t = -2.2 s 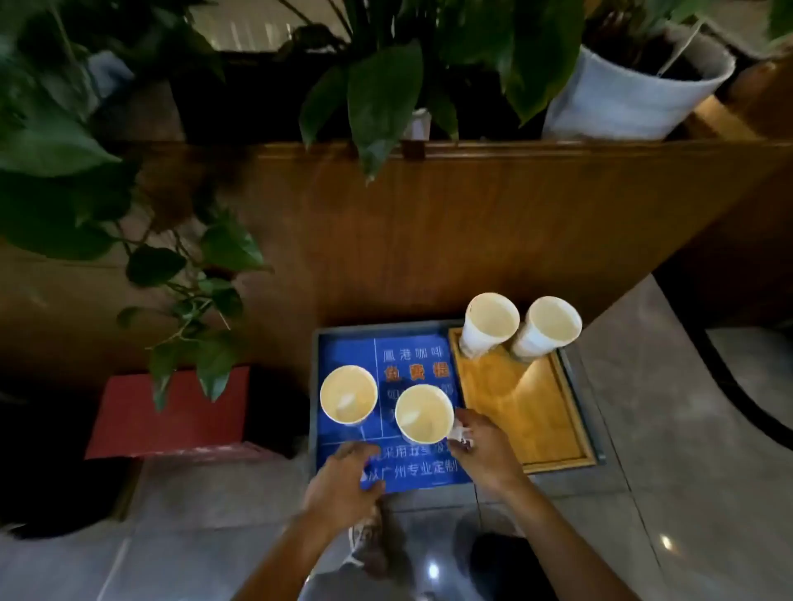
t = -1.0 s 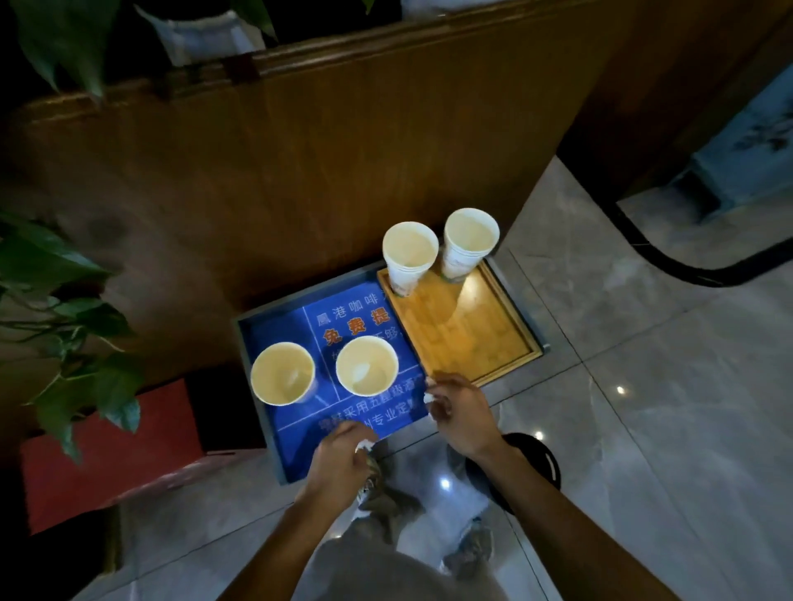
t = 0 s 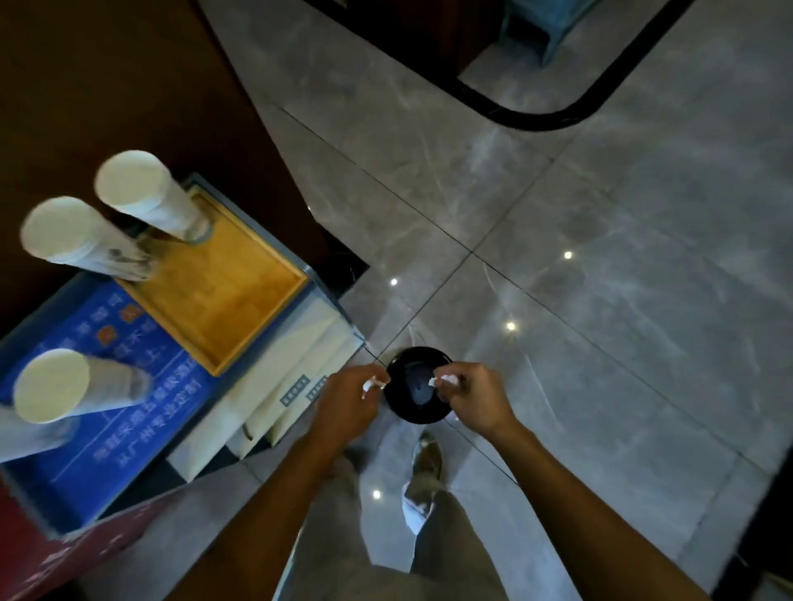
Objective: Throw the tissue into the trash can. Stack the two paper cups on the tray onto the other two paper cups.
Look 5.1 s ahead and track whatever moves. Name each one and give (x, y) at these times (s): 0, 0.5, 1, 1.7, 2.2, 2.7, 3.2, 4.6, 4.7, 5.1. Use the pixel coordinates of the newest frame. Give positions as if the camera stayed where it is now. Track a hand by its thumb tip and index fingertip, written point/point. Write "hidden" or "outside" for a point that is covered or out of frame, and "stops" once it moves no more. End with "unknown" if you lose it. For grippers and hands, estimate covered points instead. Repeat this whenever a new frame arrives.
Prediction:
small crumpled white tissue: (372, 385) (402, 377) (409, 386) hidden hidden hidden hidden hidden hidden hidden
small crumpled white tissue: (445, 380) (450, 398) (430, 396) hidden hidden hidden hidden hidden hidden hidden
white paper cup with dark print: (84, 240) (84, 240) (84, 240) (84, 240) (84, 240) (84, 240) (84, 240) (84, 240) (84, 232) (139, 236)
left hand: (376, 391)/(384, 381) (405, 377)/(406, 382) (403, 388)/(408, 388) (408, 395)/(413, 390) (402, 404)/(403, 396) (363, 479)/(366, 465) (327, 546)/(328, 537) outside outside (70, 237)/(33, 185)
right hand: (437, 385)/(435, 379) (443, 396)/(449, 407) (426, 395)/(425, 393) (420, 402)/(425, 399) (422, 414)/(437, 401) (427, 483)/(451, 452) (425, 557)/(446, 541) (110, 253)/(124, 218) (99, 229)/(109, 194) (103, 214)/(84, 148)

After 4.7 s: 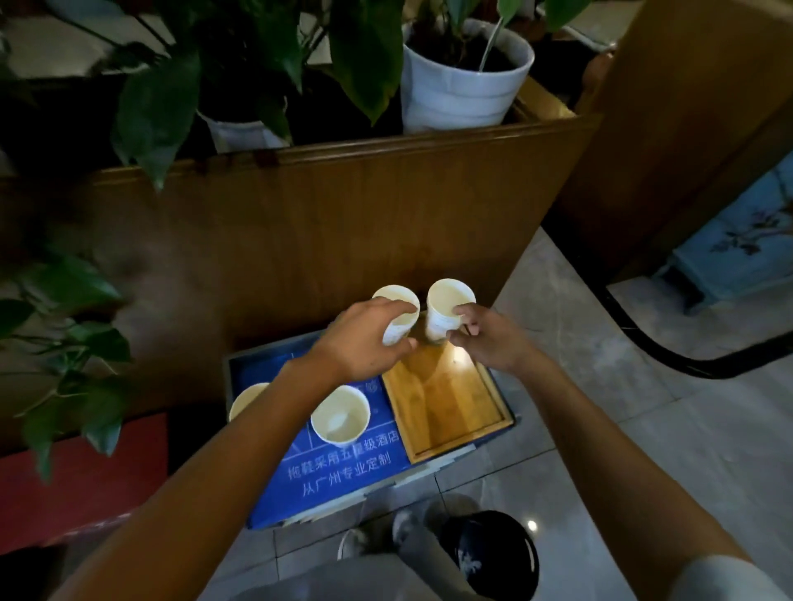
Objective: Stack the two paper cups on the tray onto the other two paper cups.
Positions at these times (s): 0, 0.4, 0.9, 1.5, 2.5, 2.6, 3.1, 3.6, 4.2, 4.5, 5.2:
white paper cup with dark print: (396, 312) (397, 319) (393, 327) (360, 318) (233, 361) (237, 373) (268, 412) (287, 420) (314, 424) (312, 427) (288, 402)
white paper cup with blue-green print: (447, 307) (440, 309) (434, 313) (427, 303) (345, 348) (339, 362) (342, 398) (339, 419) (333, 437) (332, 437) (330, 395)
white paper cup with cream interior: (247, 400) (247, 400) (247, 400) (247, 400) (247, 400) (247, 400) (247, 400) (290, 438) (315, 435) (314, 437) (290, 407)
white paper cup with cream interior: (339, 415) (339, 415) (339, 415) (339, 415) (339, 415) (339, 415) (339, 415) (330, 447) (329, 455) (328, 452) (329, 414)
left hand: (414, 340)/(414, 305) (421, 327)/(412, 283) (417, 336)/(410, 292) (386, 327)/(366, 281) (211, 419)/(183, 339) (218, 424)/(196, 353) (258, 452)/(242, 383) (279, 466)/(266, 398) (299, 472)/(298, 404) (299, 474)/(299, 401) (285, 430)/(273, 378)
right hand: (448, 336)/(455, 312) (440, 320)/(446, 274) (438, 328)/(435, 282) (423, 315)/(427, 267) (312, 405)/(319, 318) (307, 416)/(313, 334) (317, 443)/(322, 367) (322, 468)/(320, 395) (329, 485)/(318, 404) (331, 484)/(317, 403) (330, 435)/(317, 367)

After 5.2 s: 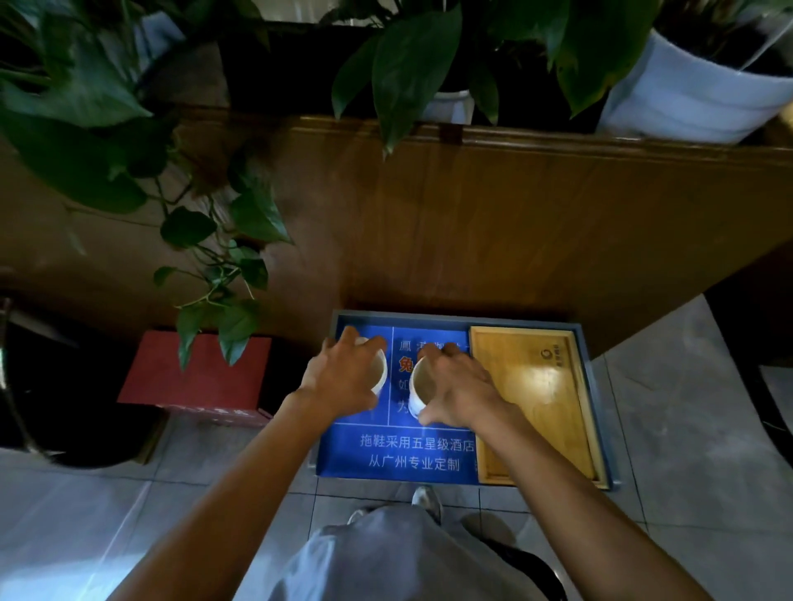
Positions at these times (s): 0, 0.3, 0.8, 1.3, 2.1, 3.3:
white paper cup with dark print: (377, 371) (371, 342) (362, 322) (360, 310) (365, 303) (362, 302)
white paper cup with blue-green print: (421, 380) (421, 349) (403, 318) (394, 309) (394, 304) (399, 304)
white paper cup with cream interior: (382, 378) (375, 354) (366, 333) hidden hidden hidden
white paper cup with cream interior: (416, 399) (415, 369) (398, 339) (391, 329) (399, 338) (404, 339)
left hand: (378, 402)/(381, 349) (376, 379)/(376, 324) (365, 356)/(368, 305) (357, 344)/(366, 294) (365, 336)/(372, 282) (368, 331)/(373, 272)
right hand: (418, 423)/(422, 352) (415, 387)/(423, 323) (396, 353)/(405, 296) (385, 343)/(397, 290) (386, 335)/(401, 287) (389, 336)/(402, 275)

